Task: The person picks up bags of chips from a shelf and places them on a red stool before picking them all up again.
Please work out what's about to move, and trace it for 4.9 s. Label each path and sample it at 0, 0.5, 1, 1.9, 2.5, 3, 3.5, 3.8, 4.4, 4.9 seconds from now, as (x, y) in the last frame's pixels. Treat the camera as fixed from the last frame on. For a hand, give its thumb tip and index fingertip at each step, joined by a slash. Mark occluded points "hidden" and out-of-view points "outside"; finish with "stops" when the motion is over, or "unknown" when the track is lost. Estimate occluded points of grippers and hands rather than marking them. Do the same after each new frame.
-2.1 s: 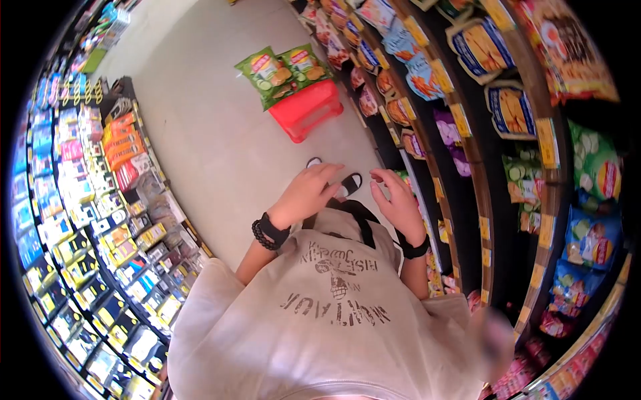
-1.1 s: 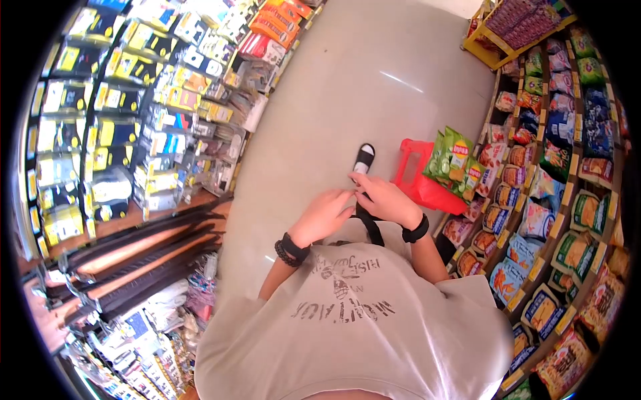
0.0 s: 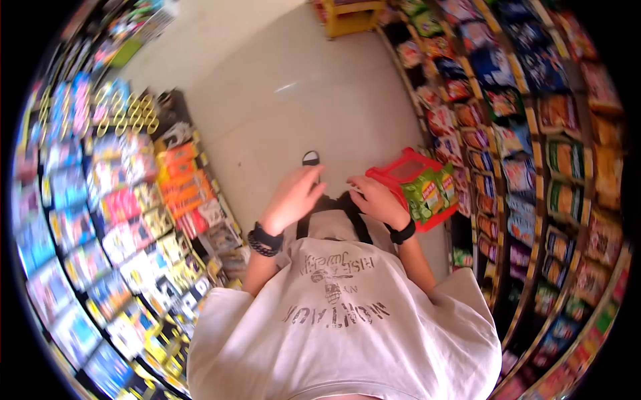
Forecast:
green Lay's chip bag: hidden hidden hidden (436, 166) (436, 166) (438, 129) (448, 138) (441, 141) (388, 134) (322, 122)
left hand: (323, 185)/(322, 168) (381, 104)/(386, 96) (454, 127)/(458, 129) (426, 138)/(426, 141) (424, 150)/(423, 152) (431, 116)/(430, 114) (452, 132)/(449, 137) (441, 132)/(436, 134) (405, 141)/(401, 141) (333, 117)/(313, 143)
right hand: (356, 192)/(352, 182) (397, 138)/(398, 133) (453, 128)/(454, 126) (434, 141)/(432, 140) (417, 140)/(415, 141) (432, 135)/(428, 133) (435, 124)/(433, 137) (436, 113)/(431, 142) (380, 109)/(377, 136) (308, 98)/(298, 121)

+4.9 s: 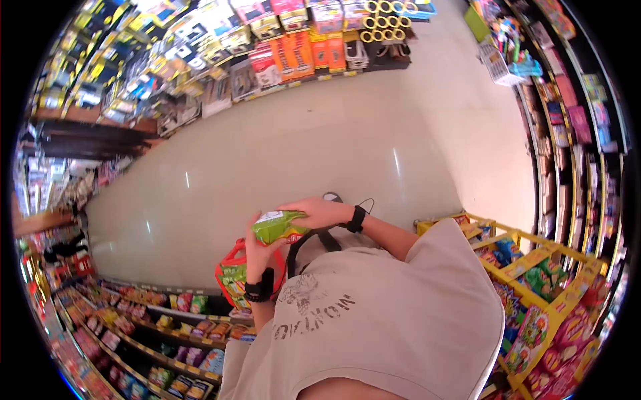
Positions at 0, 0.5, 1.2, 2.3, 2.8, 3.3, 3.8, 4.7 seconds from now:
green Lay's chip bag: (279, 226) (279, 202) (190, 190) (124, 199) (118, 238) (125, 283) (123, 298) (115, 311)
left hand: (281, 236)/(263, 216) (273, 211)/(267, 196) (201, 209)/(190, 197) (138, 201)/(134, 206) (122, 238)/(125, 245) (125, 282)/(132, 288) (125, 296)/(131, 302) (116, 311)/(121, 313)
right hand: (295, 223)/(279, 210) (307, 220)/(298, 189) (196, 196)/(196, 177) (129, 193)/(126, 193) (124, 231)/(122, 232) (123, 271)/(126, 275) (122, 288)/(126, 292) (114, 303)/(119, 305)

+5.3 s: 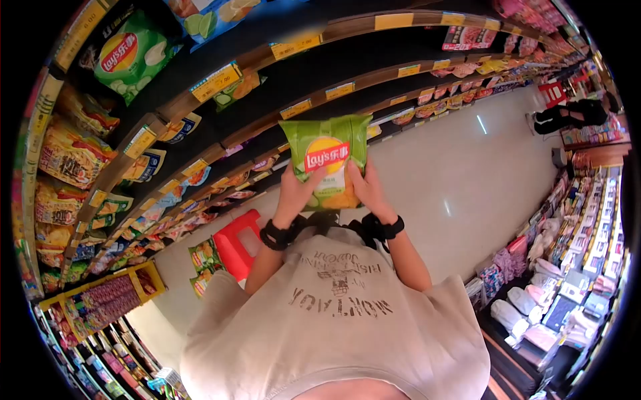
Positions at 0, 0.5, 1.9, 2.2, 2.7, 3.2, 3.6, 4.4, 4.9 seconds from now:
green Lay's chip bag: (327, 160) (306, 83) hidden (282, 66) stops
left hand: (323, 169)/(314, 157) (304, 95)/(287, 82) (286, 137)/(270, 127) (288, 201)/(266, 193) (285, 292)/(273, 291) (269, 307)/(260, 308) (218, 309)/(215, 308) (222, 290)/(222, 292) (211, 293)/(213, 293)
right hand: (349, 163)/(351, 147) (326, 73)/(327, 70) (301, 87)/(301, 81) (276, 154)/(272, 154) (261, 256)/(260, 258) (236, 294)/(236, 295) (200, 292)/(203, 293) (204, 275)/(202, 267) (203, 281)/(204, 273)

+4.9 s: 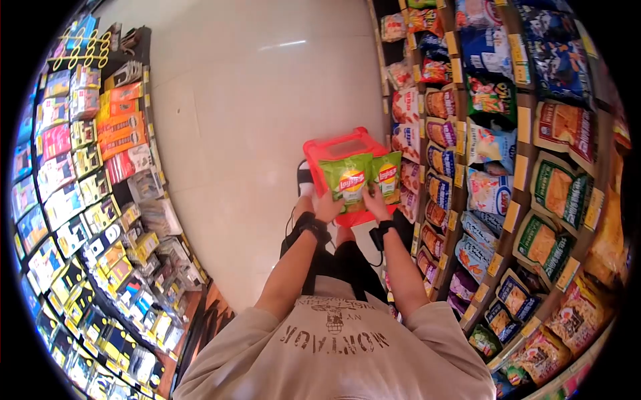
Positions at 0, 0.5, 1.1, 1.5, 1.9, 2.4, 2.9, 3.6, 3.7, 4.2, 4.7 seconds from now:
green Lay's chip bag: (347, 181) (373, 216) (368, 275) (374, 323) (369, 367) (378, 365) (417, 372) (441, 369) hidden hidden hidden
left hand: (344, 200)/(337, 188) (366, 228)/(359, 207) (366, 290)/(368, 273) (368, 339)/(375, 329) (363, 380)/(371, 375) (373, 378)/(390, 373) (413, 378)/(426, 371) (441, 374)/(450, 370) (443, 371)/(446, 365) (458, 363)/(464, 359) (461, 361)/(468, 357)
right hand: (363, 188)/(367, 183) (375, 226)/(384, 217) (374, 293)/(372, 283) (370, 348)/(370, 338) (359, 381)/(361, 376) (371, 372)/(368, 369) (411, 380)/(412, 377) (440, 381)/(442, 380) (444, 377)/(447, 375) (454, 372)/(458, 369) (459, 368)/(463, 365)

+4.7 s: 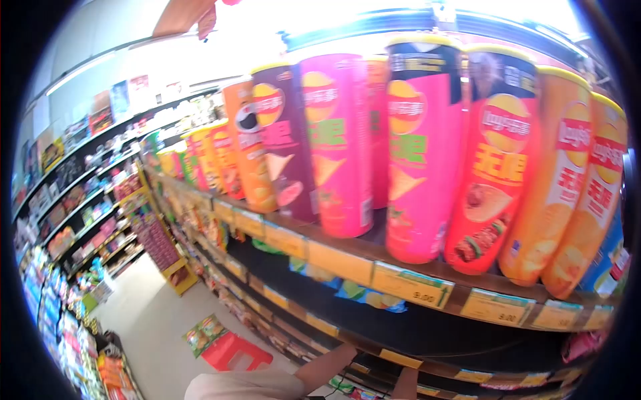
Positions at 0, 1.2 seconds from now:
left hand: (396, 323)/(394, 312) outside/(267, 398)
right hand: (398, 329)/(407, 320) (291, 387)/(290, 385)

